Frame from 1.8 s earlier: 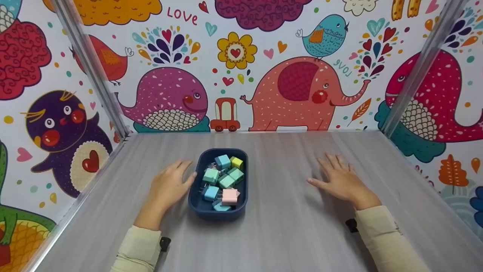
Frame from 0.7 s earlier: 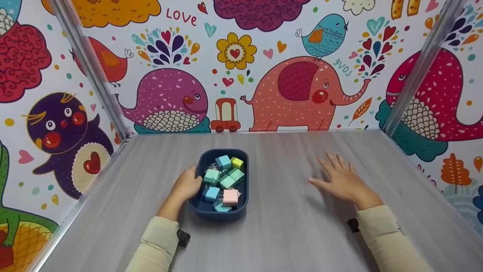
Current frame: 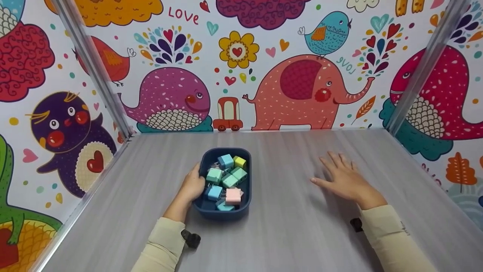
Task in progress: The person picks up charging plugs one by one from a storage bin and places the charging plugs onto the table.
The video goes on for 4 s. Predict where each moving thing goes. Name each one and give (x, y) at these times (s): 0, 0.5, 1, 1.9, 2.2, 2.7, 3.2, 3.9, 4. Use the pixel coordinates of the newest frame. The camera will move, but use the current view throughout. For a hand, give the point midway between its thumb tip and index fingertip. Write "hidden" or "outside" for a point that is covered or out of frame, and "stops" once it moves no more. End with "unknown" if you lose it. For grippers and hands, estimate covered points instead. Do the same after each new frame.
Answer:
dark blue storage bin: (223, 184) (226, 185) (229, 186) (236, 187) stops
pink charging plug: (233, 196) (233, 196) (233, 196) (233, 196) (233, 196) (233, 196) (250, 197) stops
left hand: (200, 172) (202, 174) (204, 176) (210, 178) stops
right hand: (315, 172) (315, 172) (315, 172) (296, 177) (279, 179) (250, 192) (239, 204) stops

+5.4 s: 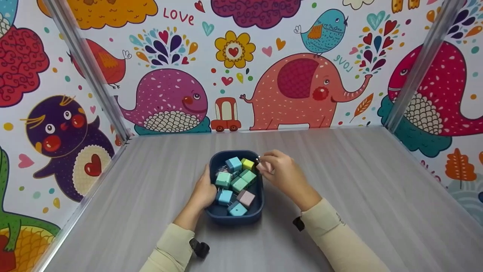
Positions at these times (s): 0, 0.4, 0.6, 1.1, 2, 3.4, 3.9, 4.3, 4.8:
pink charging plug: (263, 166) (276, 159) (277, 157) (279, 161) (279, 166) (280, 164) stops
right hand: (258, 169) (271, 160) (273, 160) (278, 163) (278, 169) (280, 168) (280, 165) (275, 160) (240, 189)

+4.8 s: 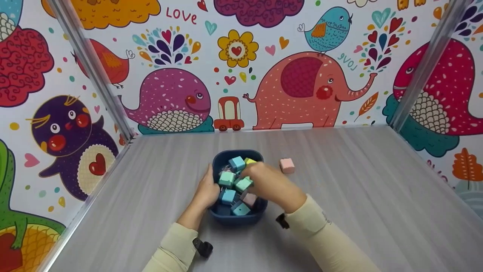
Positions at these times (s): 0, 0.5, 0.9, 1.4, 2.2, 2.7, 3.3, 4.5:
pale pink charging plug: (249, 199) hidden hidden hidden hidden hidden (242, 185) (290, 152)
right hand: (243, 188) (240, 201) (242, 202) (242, 204) (241, 199) (243, 200) (239, 190) (285, 158)

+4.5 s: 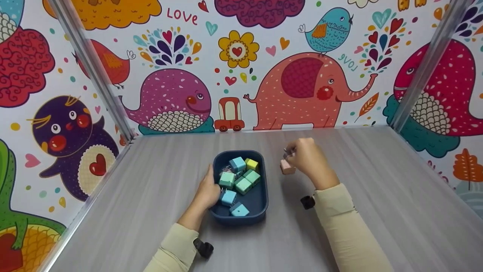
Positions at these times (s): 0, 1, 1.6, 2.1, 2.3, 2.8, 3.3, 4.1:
pale pink charging plug: (291, 153) (302, 162) (301, 165) (301, 166) (301, 165) (301, 165) (302, 165) hidden
right hand: (286, 159) (300, 164) (300, 167) (300, 168) (301, 168) (301, 166) (300, 163) (281, 155)

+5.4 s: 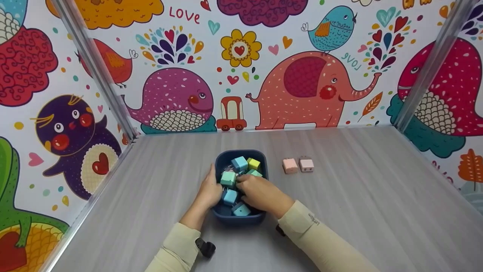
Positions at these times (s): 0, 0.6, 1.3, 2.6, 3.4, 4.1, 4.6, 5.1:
mint green charging plug: hidden hidden hidden (251, 167) (293, 153) (317, 153) (320, 160) (319, 163)
right hand: (239, 195) (239, 192) (241, 193) (249, 181) (289, 157) (313, 158) (318, 163) (318, 164)

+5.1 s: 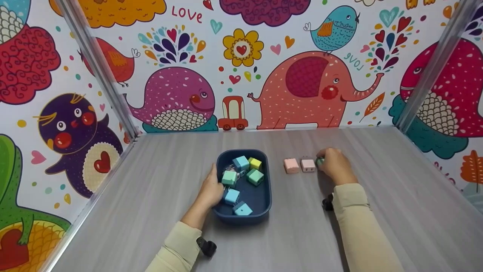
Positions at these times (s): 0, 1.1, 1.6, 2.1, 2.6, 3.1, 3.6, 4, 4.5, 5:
right hand: (319, 164) (318, 164) (307, 154) (273, 160) (251, 177) (248, 180) (248, 182) (246, 180) (245, 186) (244, 189)

